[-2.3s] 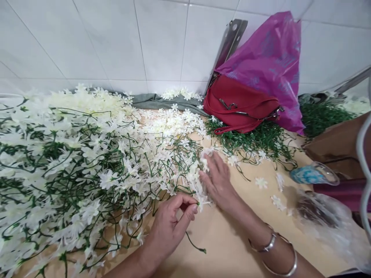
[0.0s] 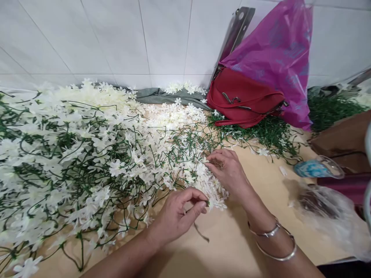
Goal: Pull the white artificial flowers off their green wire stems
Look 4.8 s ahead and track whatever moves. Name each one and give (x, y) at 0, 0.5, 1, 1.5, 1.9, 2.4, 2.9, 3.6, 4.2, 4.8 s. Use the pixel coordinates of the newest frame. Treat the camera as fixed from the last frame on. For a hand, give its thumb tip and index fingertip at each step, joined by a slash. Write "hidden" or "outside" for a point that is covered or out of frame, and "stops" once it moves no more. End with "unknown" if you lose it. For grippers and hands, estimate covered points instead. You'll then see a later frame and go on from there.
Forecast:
green wire stem: (197, 229) (198, 219) (199, 211) hidden hidden hidden hidden (189, 200) (185, 193) (187, 190)
white artificial flower: (205, 161) (215, 167) (207, 198) (200, 194) (197, 189) (193, 180) (195, 184) (201, 186) (210, 183) (199, 197)
left hand: (204, 202)/(205, 203) (193, 191)/(193, 197) (201, 199)/(202, 196) (197, 193)/(199, 191) (195, 188)/(193, 190) (191, 184)/(190, 180) (192, 187)/(194, 185) (189, 182)/(194, 179) (172, 170)/(175, 154) (177, 180)/(183, 167)
right hand: (208, 162)/(207, 162) (220, 172)/(219, 173) (220, 215)/(201, 209) (237, 172)/(234, 169) (233, 171)/(233, 173) (200, 188)/(199, 191) (198, 186)/(203, 177) (205, 188)/(204, 189) (209, 181)/(209, 173) (198, 195)/(200, 195)

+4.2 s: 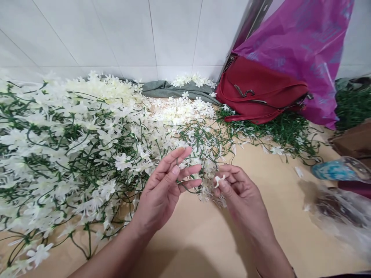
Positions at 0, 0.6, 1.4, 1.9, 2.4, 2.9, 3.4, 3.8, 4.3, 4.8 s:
green wire stem: (193, 192) (195, 188) (187, 210) (188, 208) (189, 209) (189, 213) stops
white artificial flower: (219, 181) (207, 195) (213, 182) (207, 186) (208, 186) (204, 188) (201, 188) (203, 183) stops
left hand: (180, 166)/(183, 149) (184, 177)/(191, 163) (198, 182)/(200, 180) (198, 183)/(199, 185) (198, 184)/(199, 187) (199, 187)/(199, 190) (198, 187)/(198, 192) (198, 185)/(199, 187) stops
right hand: (218, 179)/(218, 171) (206, 193)/(208, 194) (214, 180)/(213, 179) (206, 182)/(209, 181) (206, 184)/(211, 184) (203, 187)/(210, 189) (200, 187)/(207, 191) (204, 184)/(205, 179) (201, 185)/(205, 187) (203, 184)/(205, 183)

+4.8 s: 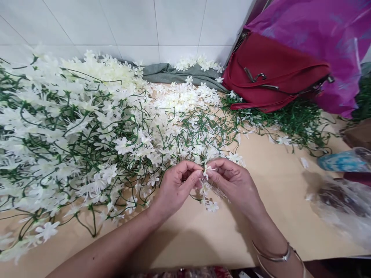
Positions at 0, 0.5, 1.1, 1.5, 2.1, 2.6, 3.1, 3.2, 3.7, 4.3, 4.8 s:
white artificial flower: hidden hidden hidden (199, 176) (199, 171) (196, 169) (198, 170) (199, 170) (205, 174) (241, 167) (271, 165)
thin white flower stamen: hidden hidden hidden (242, 166) (220, 171) (213, 172) (206, 174) (206, 174) hidden hidden hidden
left hand: (201, 171)/(202, 174) (173, 168)/(183, 157) (202, 183)/(204, 182) (196, 176)/(203, 174) (199, 172)/(200, 170) (198, 168)/(198, 165) (200, 171)/(202, 167) (201, 172)/(203, 168) (200, 180)/(209, 171) (197, 177)/(202, 163) (223, 176)/(230, 174)
right hand: (206, 170)/(208, 170) (215, 195)/(210, 185) (245, 161)/(242, 163) (242, 167)/(238, 165) (226, 175)/(229, 180) (213, 174)/(213, 170) (209, 177)/(210, 177) (208, 176)/(208, 177) (207, 177)/(205, 180) (239, 168)/(244, 173) (270, 164)/(280, 171)

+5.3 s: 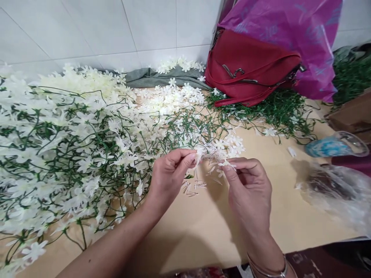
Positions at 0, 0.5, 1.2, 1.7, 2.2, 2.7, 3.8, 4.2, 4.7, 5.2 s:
white artificial flower: (225, 164) (213, 173) (211, 173) (208, 170) (229, 159) (228, 161) (211, 171) (207, 173) (202, 174) (202, 171)
white petal layer: (199, 154) (195, 156) (198, 163) (207, 170) hidden hidden hidden hidden hidden hidden
left hand: (196, 156)/(200, 158) (193, 160)/(193, 163) (196, 164)/(200, 165) (203, 174)/(209, 167) (184, 155)/(190, 150) (205, 138)/(207, 142) (196, 169)/(197, 171) (197, 171)/(198, 174) (196, 172)/(197, 177) (198, 169)/(198, 175)
right hand: (224, 165)/(232, 167) (209, 173)/(216, 174) (211, 172)/(214, 172) (208, 172)/(210, 173) (229, 163)/(231, 164) (228, 163)/(230, 164) (213, 171)/(213, 172) (206, 173)/(209, 174) (201, 171)/(204, 175) (200, 169)/(203, 172)

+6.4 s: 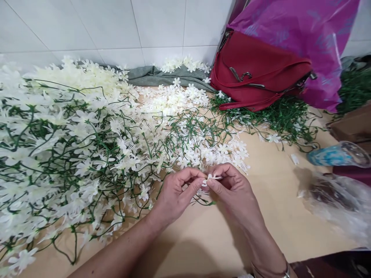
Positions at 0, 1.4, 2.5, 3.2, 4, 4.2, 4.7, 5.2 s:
white artificial flower: (211, 178) (219, 169) hidden hidden hidden hidden hidden hidden
green wire stem: (201, 202) (192, 193) (180, 198) (181, 199) (182, 181) (186, 178) stops
white artificial flower: hidden hidden (194, 160) (193, 165) (202, 172) (204, 173) (205, 172) (207, 176)
left hand: (203, 179)/(205, 184) (199, 176)/(207, 174) (189, 166)/(191, 162) (191, 166)/(189, 163) (199, 173)/(197, 169) (200, 175)/(198, 173) (200, 176)/(200, 175) (203, 180)/(200, 174)
right hand: (209, 177)/(216, 179) (215, 170)/(216, 171) (205, 171)/(201, 169) (211, 175)/(210, 173) (206, 179)/(207, 183) (206, 178)/(210, 182) (206, 174)/(215, 167) (211, 179)/(212, 179)

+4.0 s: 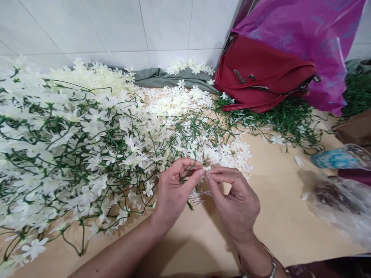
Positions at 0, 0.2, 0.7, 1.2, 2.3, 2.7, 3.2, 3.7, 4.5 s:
green wire stem: (187, 179) (190, 176) (191, 177) (192, 175) (192, 172) (190, 172) (193, 173) (194, 174) (199, 176)
white artificial flower: (206, 171) (209, 171) (209, 170) (211, 174) (212, 170) (209, 171) (209, 176) (213, 170) (217, 169)
left hand: (203, 171)/(201, 168) (204, 173)/(202, 172) (204, 174)/(204, 173) (207, 178)/(205, 172) (205, 174)/(203, 170) (206, 168)/(203, 166) (207, 172)/(208, 171) (208, 172)/(207, 169) (212, 181)/(215, 171)
right hand: (210, 177)/(212, 181) (210, 177)/(214, 180) (210, 172)/(219, 166) (215, 177)/(216, 177) (214, 173)/(219, 176) (212, 176)/(215, 179) (210, 176)/(214, 180) (214, 173)/(221, 180) (217, 171)/(219, 172)

